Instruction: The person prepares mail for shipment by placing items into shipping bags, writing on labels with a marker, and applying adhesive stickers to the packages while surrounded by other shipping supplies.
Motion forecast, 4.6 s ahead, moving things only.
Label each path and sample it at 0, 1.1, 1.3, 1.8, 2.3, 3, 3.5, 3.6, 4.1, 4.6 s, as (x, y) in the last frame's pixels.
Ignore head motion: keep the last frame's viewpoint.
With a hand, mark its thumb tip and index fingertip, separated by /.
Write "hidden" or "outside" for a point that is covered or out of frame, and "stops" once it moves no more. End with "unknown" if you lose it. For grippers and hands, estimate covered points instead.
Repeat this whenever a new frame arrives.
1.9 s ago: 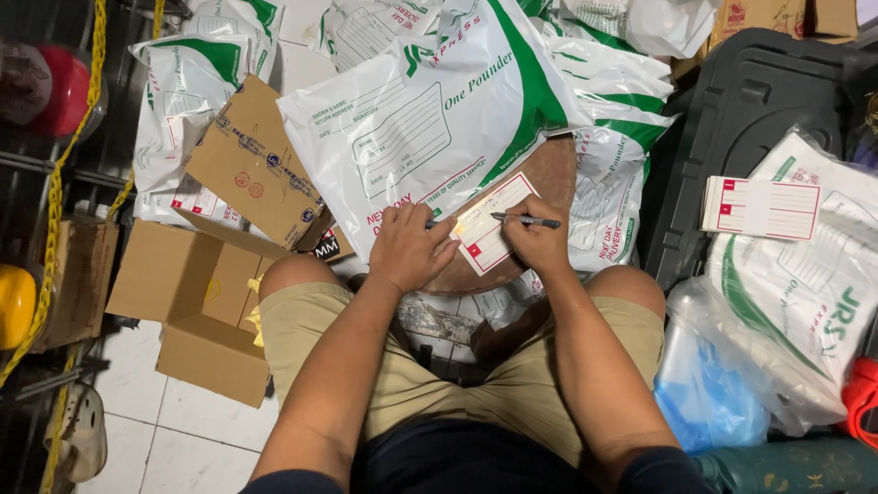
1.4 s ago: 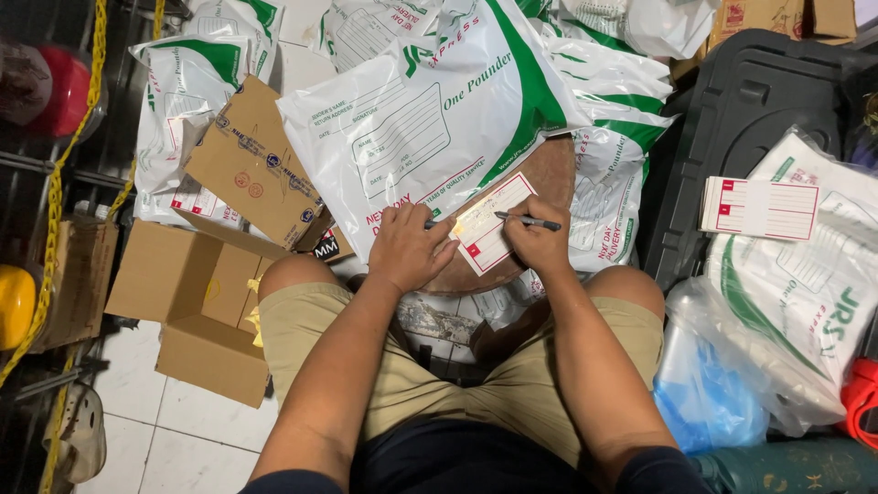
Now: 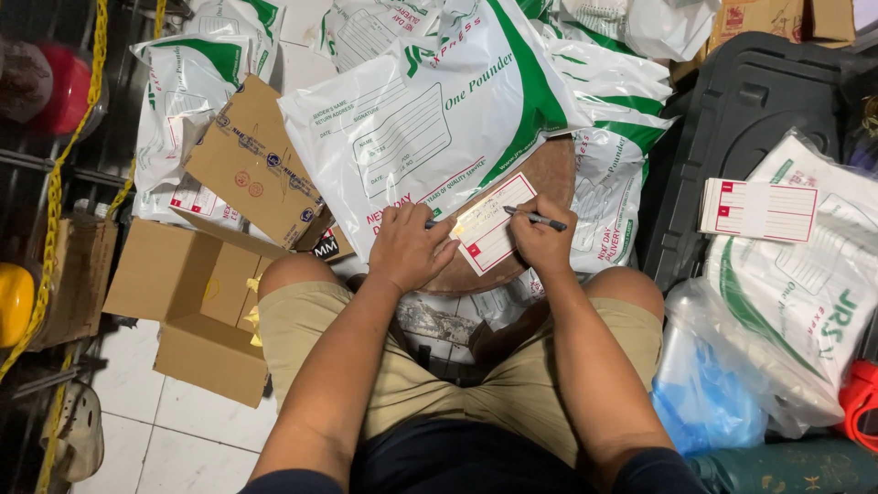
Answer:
black marker pen: (536, 218) (528, 236) (543, 232) (553, 226) (519, 237) (524, 232) (514, 238) stops
right hand: (520, 214)/(517, 209) (508, 234)/(508, 228) (519, 229)/(519, 222) (527, 225)/(527, 219) (502, 237)/(498, 229) (503, 232)/(502, 225) (495, 238)/(493, 232) stops

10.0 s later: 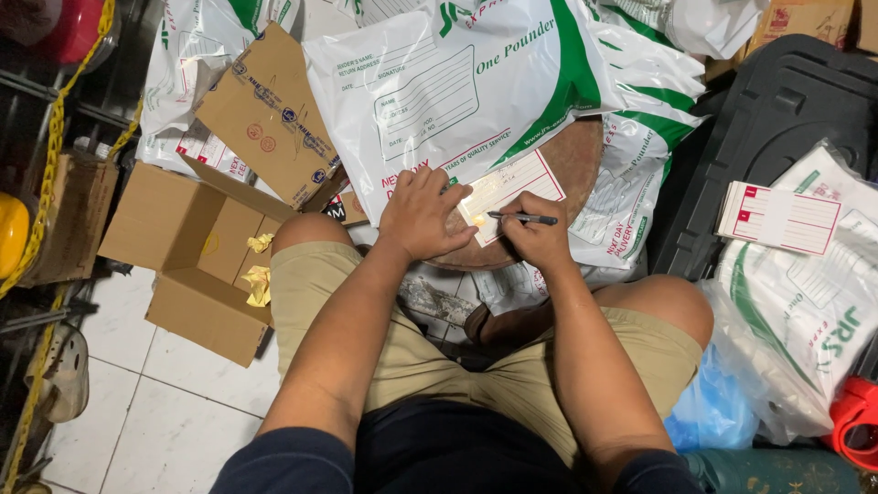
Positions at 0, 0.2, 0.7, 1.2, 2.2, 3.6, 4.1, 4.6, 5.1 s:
black marker pen: (524, 217) (523, 216) (526, 216) (530, 217) (540, 208) (540, 209) (543, 207) stops
right hand: (505, 217)/(503, 212) (505, 216)/(503, 212) (509, 216)/(506, 211) (513, 214)/(510, 214) (521, 206)/(517, 201) (521, 207)/(518, 204) (525, 204)/(523, 201) stops

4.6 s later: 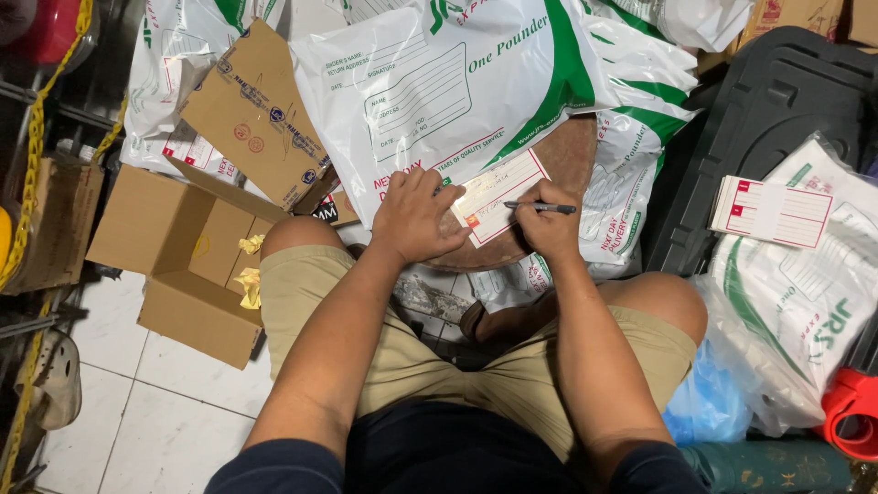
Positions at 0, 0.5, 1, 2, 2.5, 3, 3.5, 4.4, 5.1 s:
black marker pen: (542, 207) (543, 206) (556, 200) (549, 202) (566, 191) (562, 195) (562, 195) (565, 193) (558, 197)
right hand: (521, 205)/(521, 202) (526, 204)/(522, 200) (540, 197)/(535, 192) (532, 199)/(530, 194) (544, 187)/(541, 179) (543, 193)/(538, 187) (543, 192)/(539, 186) (544, 191)/(544, 185) (536, 196)/(533, 191)

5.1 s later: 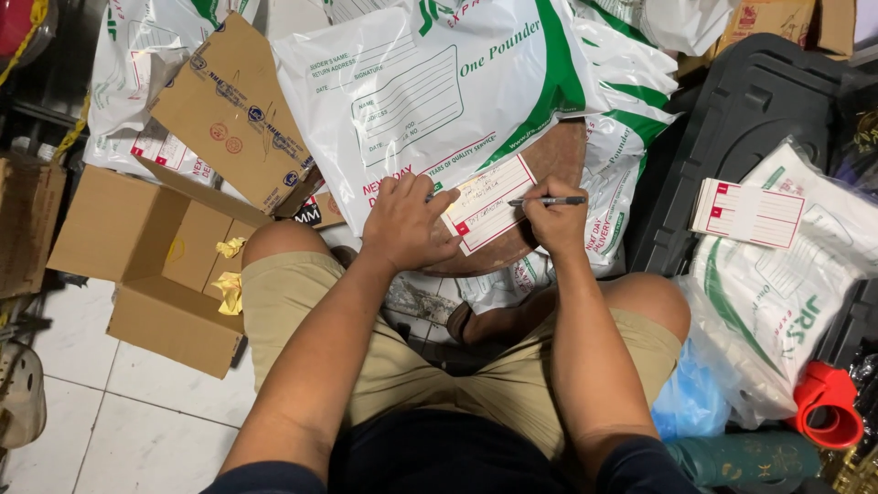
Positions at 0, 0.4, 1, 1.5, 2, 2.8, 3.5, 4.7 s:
black marker pen: (549, 202) (570, 192) (559, 196) (549, 200) (549, 200) (547, 201) (546, 200) (553, 198)
right hand: (527, 200)/(524, 195) (545, 187)/(547, 182) (539, 194)/(537, 186) (528, 198)/(527, 192) (528, 199)/(523, 192) (524, 201)/(523, 193) (525, 200)/(523, 194) (533, 196)/(531, 189)

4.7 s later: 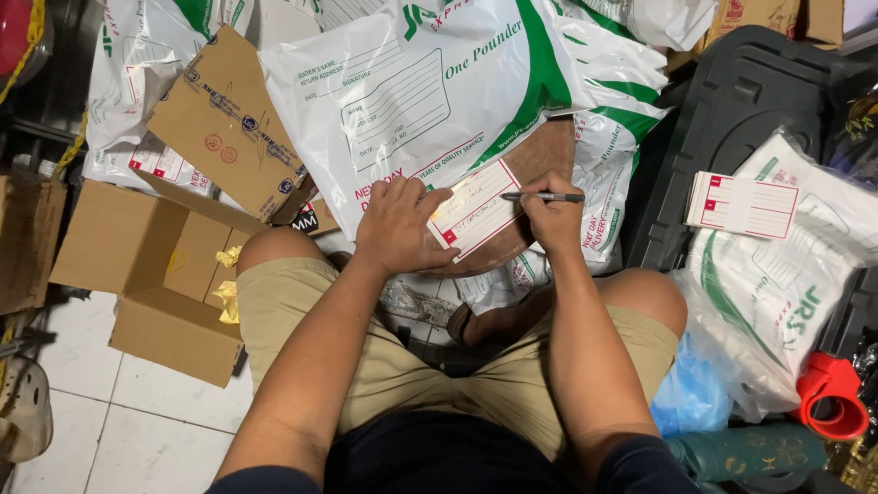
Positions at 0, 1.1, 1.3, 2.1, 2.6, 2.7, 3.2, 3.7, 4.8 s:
black marker pen: (545, 196) (542, 199) (542, 198) (540, 198) (541, 199) (541, 200) (543, 199) (543, 196) (513, 225)
right hand: (524, 195)/(523, 188) (521, 197)/(519, 189) (521, 196)/(519, 189) (521, 197)/(517, 190) (523, 198)/(518, 190) (521, 198)/(518, 190) (524, 195)/(520, 190) (525, 192)/(523, 186) (495, 225)/(495, 218)

